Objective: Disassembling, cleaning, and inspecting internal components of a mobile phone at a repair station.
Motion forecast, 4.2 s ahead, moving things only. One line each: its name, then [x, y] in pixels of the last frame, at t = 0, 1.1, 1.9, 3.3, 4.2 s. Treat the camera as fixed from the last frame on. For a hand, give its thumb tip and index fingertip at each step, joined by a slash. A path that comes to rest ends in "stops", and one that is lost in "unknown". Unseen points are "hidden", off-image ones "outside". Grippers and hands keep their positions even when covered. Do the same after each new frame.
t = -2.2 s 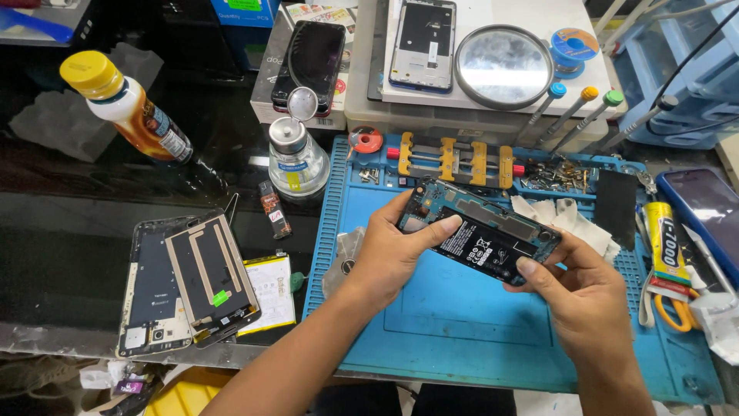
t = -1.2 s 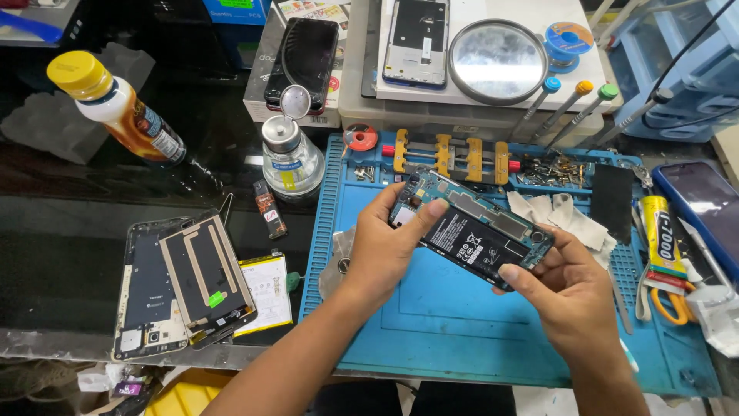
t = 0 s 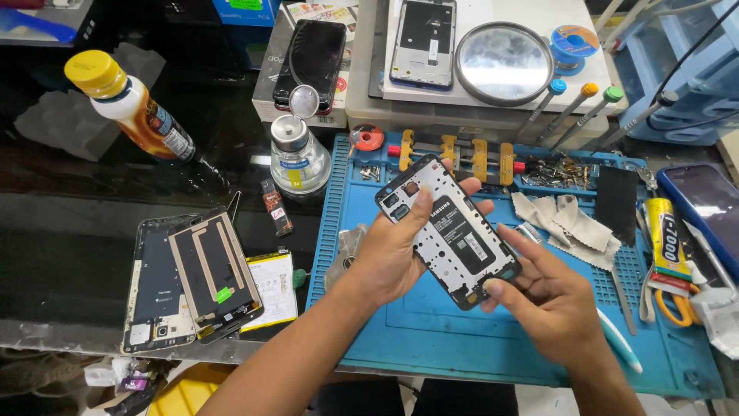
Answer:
opened phone body with battery and blue circuit board: [448, 231] [558, 205] [388, 289] [385, 297] [387, 283]
left hand: [428, 191]/[454, 167] [433, 179]/[432, 152] [380, 264]/[398, 233] [376, 270]/[398, 239] [382, 263]/[402, 239]
right hand: [493, 291]/[500, 228] [555, 253]/[573, 228] [479, 327]/[471, 283] [420, 212]/[416, 190] [218, 299]/[230, 272]

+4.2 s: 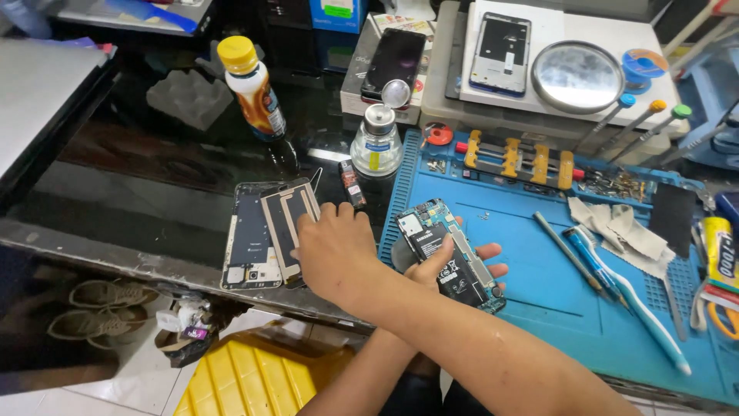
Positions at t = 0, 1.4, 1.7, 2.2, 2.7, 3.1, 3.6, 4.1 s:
opened phone body with battery and blue circuit board: [450, 257] [459, 264] [454, 265] [456, 254] [460, 258] [477, 281] [473, 283] [472, 285]
phone back housing with black inner lining: [252, 236] [266, 217] [266, 204] [535, 229] [564, 290] [557, 292] [554, 275] [567, 279]
black and copper display panel with green sticker: [292, 229] [328, 209] stops
left hand: [450, 237]/[465, 221] [463, 240]/[475, 223] [452, 239]/[467, 223] [431, 223]/[473, 211] [446, 222]/[478, 217] [517, 299]/[510, 250] [520, 301]/[499, 242] [509, 293]/[494, 242]
right hand: [301, 252]/[312, 231] [241, 249]/[265, 244] [302, 243]/[299, 220] [610, 270]/[593, 252] [620, 299]/[633, 289] [620, 278]/[621, 241] [568, 304]/[561, 269] [601, 302]/[588, 265]

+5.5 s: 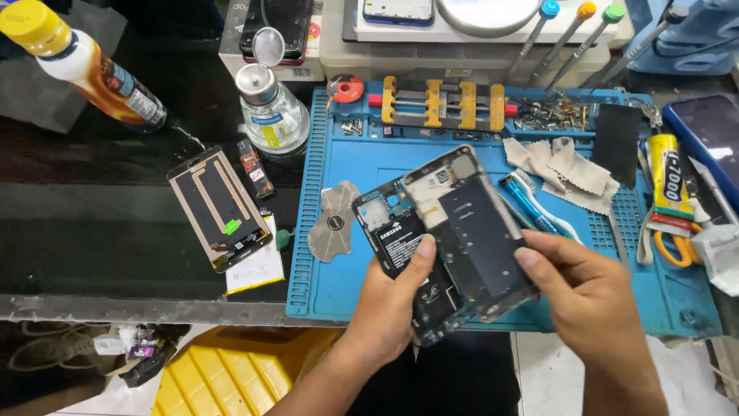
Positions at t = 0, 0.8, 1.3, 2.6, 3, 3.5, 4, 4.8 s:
opened phone body with battery and blue circuit board: [410, 261] [442, 256] [426, 277] stops
phone back housing with black inner lining: [471, 235] [518, 215] [488, 270] [410, 216] [424, 228] [405, 220] [373, 234] [368, 191]
blue and white toothbrush: [552, 216] [552, 216] [552, 216] [514, 247] [513, 224] [575, 138] [296, 99] [288, 91]
left hand: [432, 243]/[438, 229] [451, 268]/[432, 232] [409, 231]/[426, 212] [400, 244]/[385, 219] [397, 247]/[359, 210] [378, 236]/[358, 203] [360, 238]/[345, 208] [358, 196]/[343, 166]
right hand: [525, 259]/[518, 234] [582, 245]/[581, 221] [556, 274]/[540, 249] [527, 289]/[542, 245] [524, 277]/[535, 236] [580, 186]/[591, 111] [350, 123]/[335, 117] [334, 115]/[319, 114]

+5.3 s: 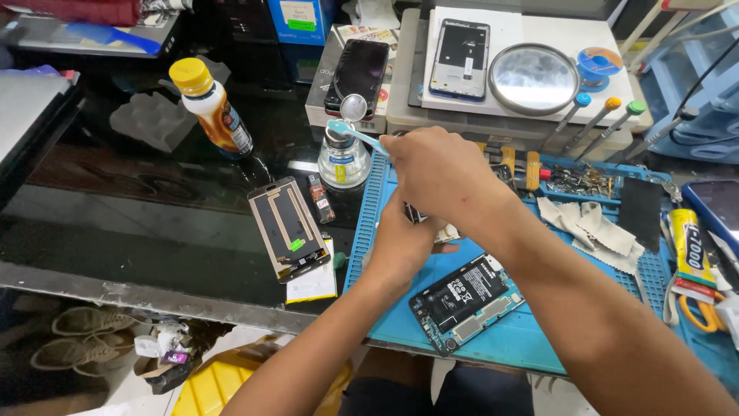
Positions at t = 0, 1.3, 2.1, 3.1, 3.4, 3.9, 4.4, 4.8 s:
phone back housing with black inner lining: [430, 220] [447, 194] [467, 210] [457, 201] [462, 197] [465, 196] [478, 218] [482, 212]
blue and white toothbrush: [374, 142] [534, 222] [543, 218] [546, 241] [551, 248] [513, 273] [557, 232] [621, 243]
left hand: [446, 208]/[434, 181] [435, 204]/[425, 190] [449, 215]/[440, 198] [441, 210]/[431, 194] [446, 209]/[431, 188] [445, 210]/[432, 191] [457, 221]/[450, 208] [454, 215]/[443, 202]
right hand: [408, 161]/[393, 158] [546, 257]/[551, 222] [552, 255]/[555, 224] [561, 284]/[568, 248] [557, 294]/[562, 257] [530, 313]/[532, 271] [570, 273]/[576, 240] [610, 276]/[617, 245]

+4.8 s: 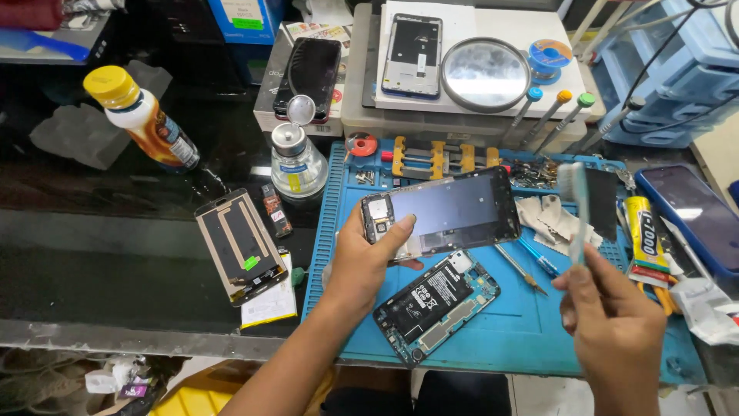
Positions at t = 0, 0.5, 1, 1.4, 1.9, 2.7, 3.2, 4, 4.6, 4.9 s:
phone back housing with black inner lining: [440, 214] [431, 225] [408, 205] [406, 212] [414, 205] [435, 210] [425, 205] [431, 204] [465, 243] [492, 256]
blue and white toothbrush: [578, 237] [517, 220] [492, 245] [520, 245] [497, 249] [457, 228] [454, 234] [564, 276] [578, 253] [611, 252]
left hand: [412, 220]/[401, 206] [396, 206]/[375, 182] [385, 202]/[372, 186] [378, 198]/[343, 184] [388, 170]/[414, 144] [358, 142]/[439, 134] [348, 141]/[432, 128] [351, 137]/[418, 118] [383, 170]/[452, 136] [444, 252]/[472, 133]
right hand: [571, 271]/[576, 238] [499, 268]/[504, 228] [507, 290]/[516, 253] [531, 285]/[535, 247] [526, 286]/[515, 250] [489, 262]/[472, 227] [483, 271]/[469, 231] [545, 300]/[553, 258] [530, 268]/[527, 252] [549, 276]/[546, 260]

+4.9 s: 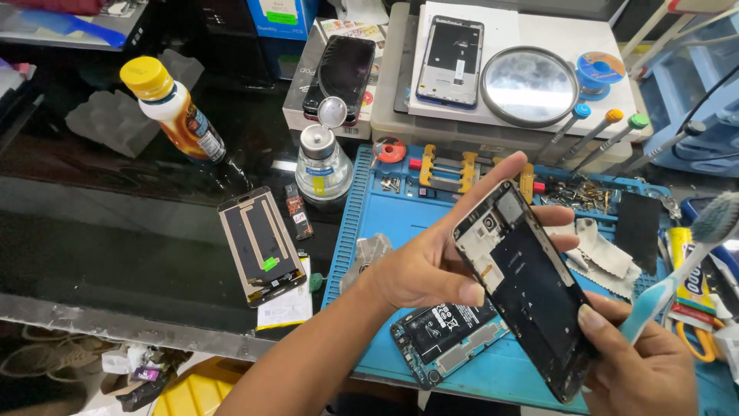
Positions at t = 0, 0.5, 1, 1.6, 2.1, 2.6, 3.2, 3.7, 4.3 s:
phone back housing with black inner lining: [528, 289] [528, 302] [531, 304] [538, 313] [543, 313] [502, 296] [501, 299] [544, 303] [549, 312]
blue and white toothbrush: [658, 295] [663, 310] [668, 321] [680, 343] [684, 343] [649, 357] [645, 360] [678, 339] [687, 343]
left hand: [487, 292]/[521, 160] [480, 305]/[539, 175] [482, 317]/[544, 181] [480, 331]/[550, 196] [481, 316]/[550, 203] [442, 199]/[510, 209] [452, 220]/[504, 220] [485, 305]/[543, 185] [501, 329]/[551, 192]
right hand: [585, 313]/[581, 295] [585, 323]/[583, 309] [588, 332]/[589, 320] [604, 338]/[604, 323] [611, 334]/[610, 316] [579, 319]/[586, 308] [579, 322]/[585, 306] [609, 320]/[611, 306] [615, 327]/[613, 313]

